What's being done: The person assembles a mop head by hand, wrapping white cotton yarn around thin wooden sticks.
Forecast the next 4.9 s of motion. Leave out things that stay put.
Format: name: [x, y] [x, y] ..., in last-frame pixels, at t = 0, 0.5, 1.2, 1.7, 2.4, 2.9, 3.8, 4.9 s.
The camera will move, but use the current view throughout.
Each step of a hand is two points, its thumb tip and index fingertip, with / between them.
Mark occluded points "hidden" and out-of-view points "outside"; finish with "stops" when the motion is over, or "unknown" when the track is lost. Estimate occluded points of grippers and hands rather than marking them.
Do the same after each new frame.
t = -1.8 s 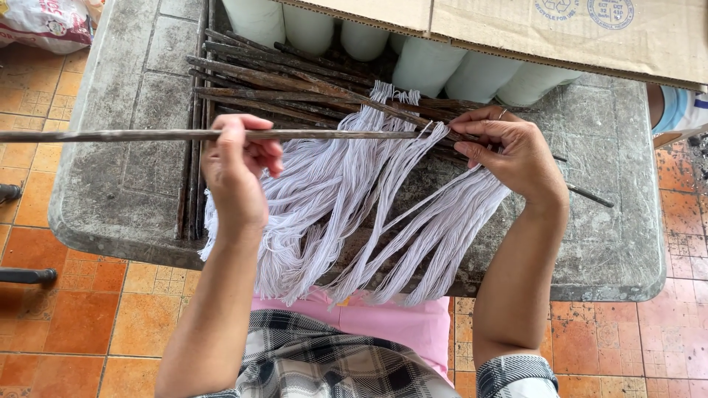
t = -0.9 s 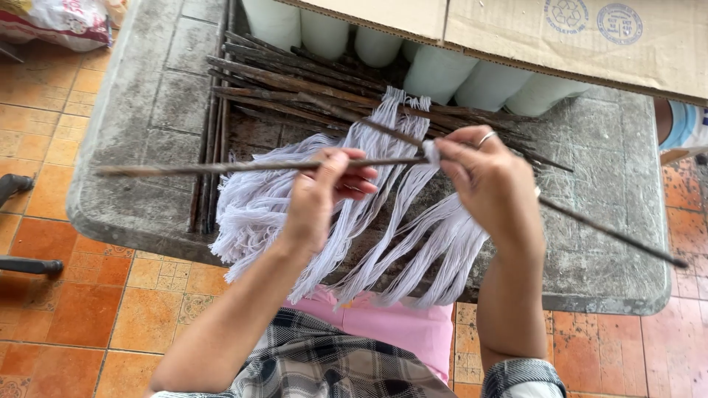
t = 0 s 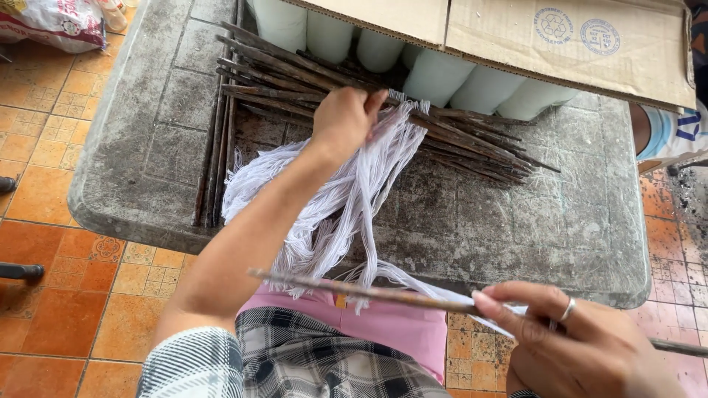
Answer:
thin brown wooden stick with a pale pointed tip: [498, 311] [530, 278] [402, 146] [388, 155] [386, 154] [377, 146] [384, 160] [411, 148]
hank of white cotton yarn: [442, 295] [454, 303] [427, 263] [420, 243] [420, 236] [421, 236] [419, 240] [427, 243]
thin dark wooden stick: [354, 94] [371, 108] [371, 108] [371, 108] [371, 108] [371, 108] [371, 108] hidden
left hand: [385, 95]/[375, 128] [327, 314]/[311, 308] [398, 369]/[367, 344] [348, 126]/[370, 142] [414, 185]/[411, 181] [413, 180]/[410, 177] [406, 175]/[419, 162] [414, 188]/[414, 183]
right hand: [532, 341]/[487, 320] [546, 293]/[527, 260] [418, 164]/[400, 137] [430, 160]/[421, 144] [429, 182]/[426, 161] [426, 185]/[427, 160] [418, 193]/[413, 169] [422, 173]/[430, 155]

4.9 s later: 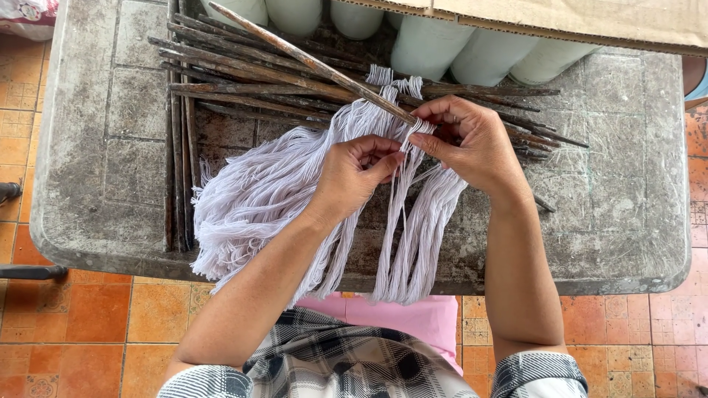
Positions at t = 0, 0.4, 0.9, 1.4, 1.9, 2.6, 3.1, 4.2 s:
left hand: [403, 158]/[403, 150] [398, 154]/[392, 149] [395, 148]/[396, 137] [404, 157]/[397, 150] [400, 157]/[396, 155] [395, 156]/[393, 150] [399, 163]/[397, 159] [406, 165]/[403, 152]

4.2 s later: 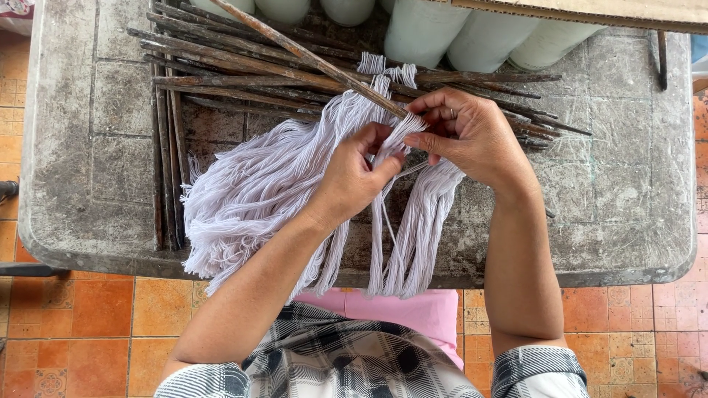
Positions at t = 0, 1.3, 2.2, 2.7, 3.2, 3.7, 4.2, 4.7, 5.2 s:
thin brown wooden stick with a pale pointed tip: [393, 107] [377, 117] [346, 105] [352, 108] [366, 118] [385, 121] [438, 120] [451, 125] [429, 171]
hank of white cotton yarn: [418, 221] [420, 223] [404, 226] [406, 233] [420, 232] [414, 238] [452, 235] [461, 234] [438, 261]
thin dark wooden stick: [155, 133] [155, 133] [155, 133] [155, 133] [140, 116] outside [103, 219] [138, 198] [244, 216]
left hand: [403, 156]/[400, 142] [414, 150]/[408, 162] [225, 242]/[220, 262] [156, 113]/[133, 87] [174, 114]/[145, 96] outside [220, 177]/[199, 177] [232, 162]/[210, 165] [314, 188]/[320, 178]
right hand: [407, 144]/[410, 112] [404, 144]/[399, 117] [398, 135]/[359, 101] [397, 145]/[368, 103] [411, 157]/[386, 111] [413, 154]/[411, 131] [458, 147]/[452, 122] [471, 151]/[463, 123] [414, 182]/[394, 161]

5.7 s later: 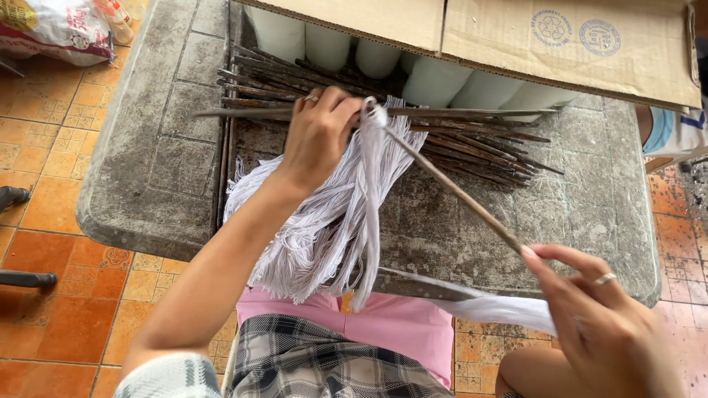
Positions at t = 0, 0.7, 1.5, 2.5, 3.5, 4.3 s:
thin brown wooden stick with a pale pointed tip: [525, 252] [626, 252] [381, 126] [384, 127] [389, 130] [385, 137]
hank of white cotton yarn: [503, 312] [512, 303] [416, 220] stops
left hand: [357, 116]/[361, 108] [398, 325]/[404, 300] [347, 102]/[372, 111] [408, 157]/[407, 158] [424, 173]/[415, 169] [402, 159]/[402, 159]
right hand: [555, 283]/[527, 256] [647, 283]/[657, 252] [429, 155]/[429, 148] [435, 168]/[434, 148] [430, 172]/[429, 148] [431, 177]/[423, 150]

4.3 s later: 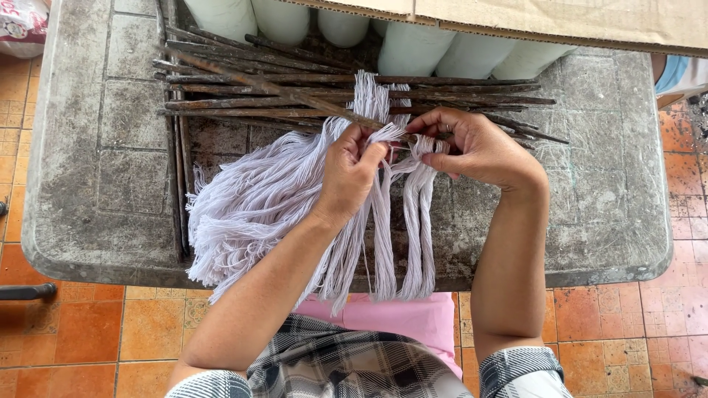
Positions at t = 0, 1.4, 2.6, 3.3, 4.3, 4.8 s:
thin brown wooden stick with a pale pointed tip: [360, 119] [378, 106] [386, 113] [376, 112] [383, 115] [392, 117]
left hand: [383, 145]/[383, 145] [363, 307]/[388, 315] [415, 173]/[405, 153] [390, 159]/[394, 159] [411, 169]/[394, 163] [393, 158]/[390, 166]
right hand: [418, 162]/[407, 130] [428, 136]/[422, 122] [407, 144]/[409, 115] [408, 151]/[405, 120] stops

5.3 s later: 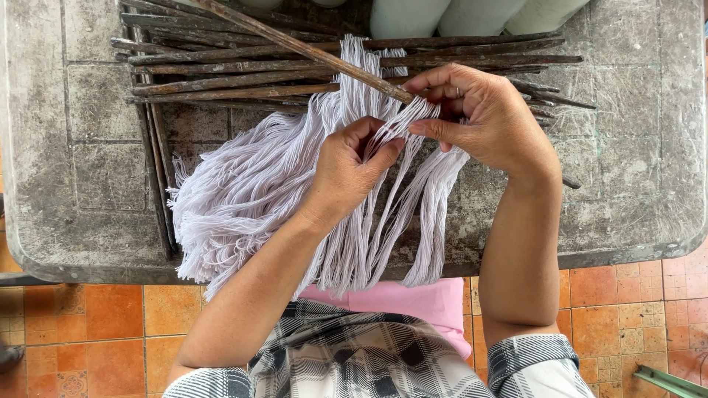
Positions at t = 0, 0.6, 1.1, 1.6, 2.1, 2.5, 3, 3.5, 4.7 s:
thin brown wooden stick with a pale pointed tip: [387, 87] [390, 88] [392, 90] [387, 95] [387, 94] [371, 88] [362, 82] [364, 77] [418, 107]
hank of white cotton yarn: [420, 199] [422, 200] [427, 200] [430, 202] [430, 203] [423, 202] [403, 198] [410, 194] [429, 212]
thin dark wooden stick: [145, 133] [145, 133] [145, 133] [145, 133] [145, 133] [145, 133] [145, 133] [145, 133] [107, 177]
left hand: [402, 142]/[394, 146] [401, 151]/[404, 133] [402, 143]/[397, 150] [396, 143]/[389, 127] [406, 151]/[395, 158] [379, 154]/[386, 166] [266, 309]/[274, 304] [138, 102]/[102, 86] [100, 260]/[74, 177]
right hand: [409, 132]/[408, 90] [410, 132]/[410, 92] [415, 132]/[413, 91] [412, 135]/[408, 92] [413, 136]/[410, 92] [418, 126]/[413, 90] [407, 117]/[394, 83] [405, 114]/[398, 79] [438, 129]/[428, 103]

